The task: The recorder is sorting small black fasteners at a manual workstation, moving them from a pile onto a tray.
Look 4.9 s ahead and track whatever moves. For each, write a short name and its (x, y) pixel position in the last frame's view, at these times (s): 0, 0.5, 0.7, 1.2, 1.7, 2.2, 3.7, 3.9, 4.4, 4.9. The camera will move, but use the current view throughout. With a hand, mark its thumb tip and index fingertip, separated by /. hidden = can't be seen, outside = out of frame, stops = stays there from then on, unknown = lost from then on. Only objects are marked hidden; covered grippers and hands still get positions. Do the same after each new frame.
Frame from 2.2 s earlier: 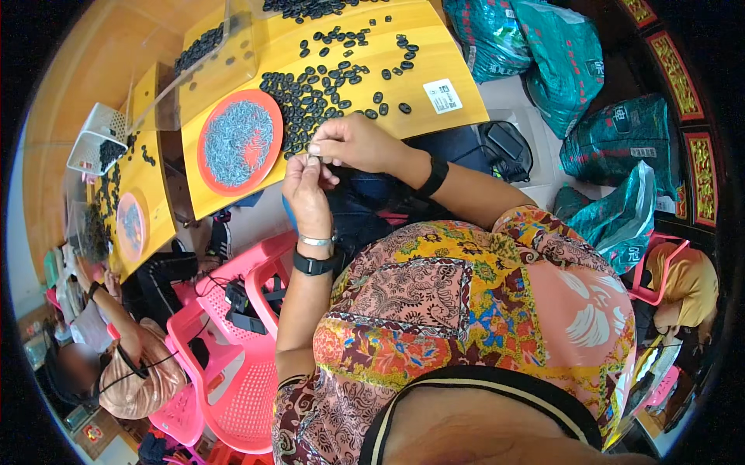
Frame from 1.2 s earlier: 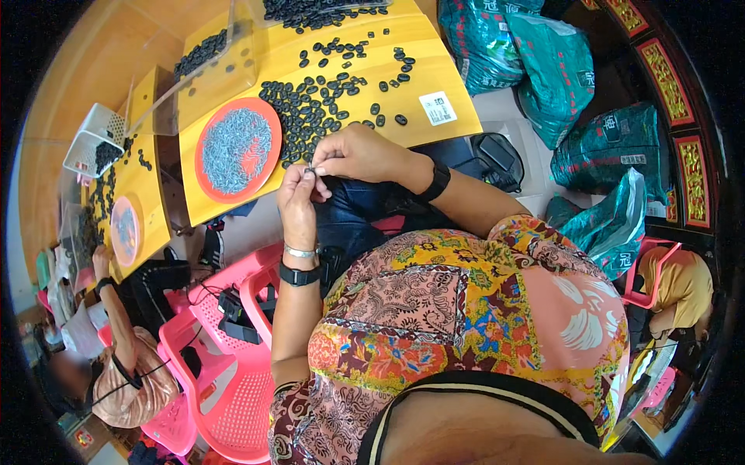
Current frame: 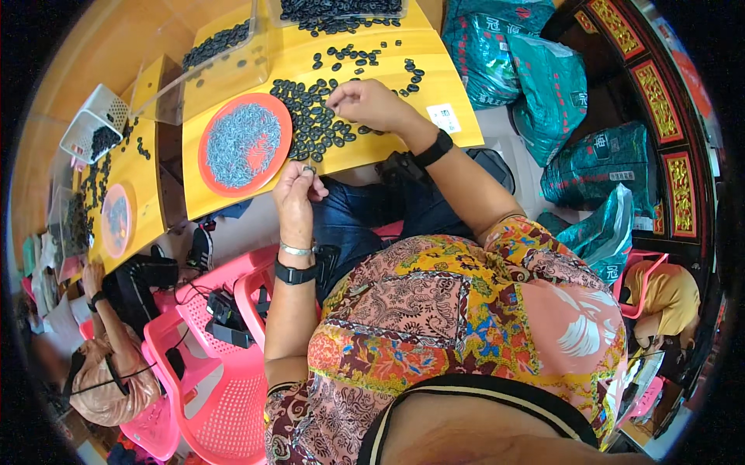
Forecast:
right hand: (340, 112)/(335, 105) (321, 162)/(313, 150) (317, 167)/(309, 155) (318, 156)/(312, 153) (325, 144)/(316, 144) (320, 155)/(313, 149) (319, 165)/(313, 161) (320, 165)/(312, 160) (320, 181)/(313, 168) (322, 176)/(315, 163)

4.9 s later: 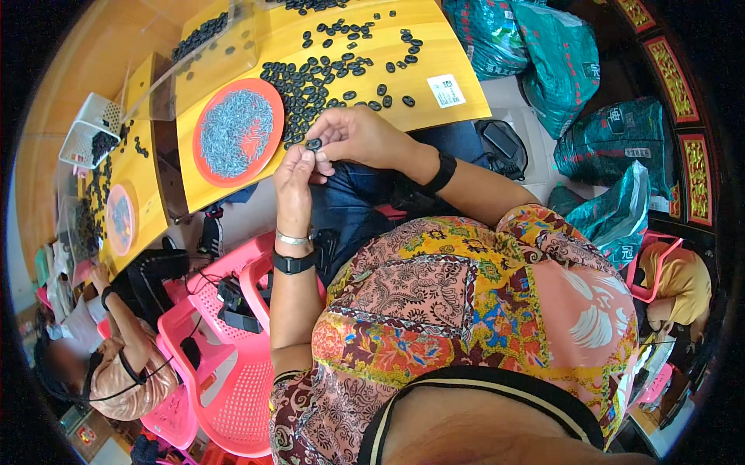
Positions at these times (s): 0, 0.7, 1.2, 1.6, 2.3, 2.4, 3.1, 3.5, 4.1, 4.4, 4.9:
black oval plastic fastener: (314, 144) (309, 156) (306, 160) (303, 164) (304, 169) (304, 172) (305, 175) (306, 175) (308, 174) (305, 162) (310, 151)
left hand: (307, 152)/(320, 159) (307, 166)/(301, 157) (313, 172)/(297, 154) (309, 177)/(296, 161) (306, 181)/(296, 169) (307, 182)/(295, 169) (311, 185)/(294, 168) (312, 185)/(298, 167) (311, 181)/(302, 170) (306, 169)/(301, 160) (307, 158)/(308, 157)
right hand: (320, 157)/(312, 143) (321, 168)/(305, 154) (320, 170)/(304, 156) (318, 176)/(301, 162) (319, 180)/(301, 167) (318, 182)/(301, 169) unknown

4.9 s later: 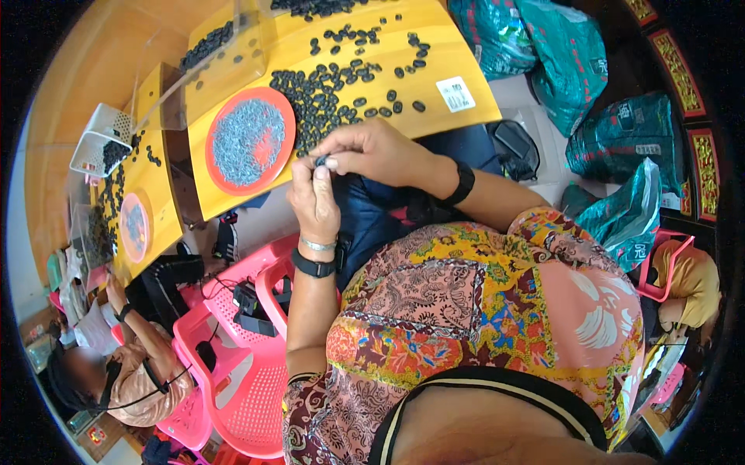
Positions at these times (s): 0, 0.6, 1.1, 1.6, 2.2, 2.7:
left hand: (318, 168)/(320, 166) (325, 160)/(334, 169) (323, 153)/(332, 161) (327, 155)/(335, 163) (333, 157)/(339, 166) (326, 156)/(339, 163)
right hand: (333, 165)/(319, 159) (338, 158)/(331, 151) (279, 40)/(273, 33) (352, 70)/(345, 70) (389, 66)/(387, 64) (352, 100)/(347, 101)

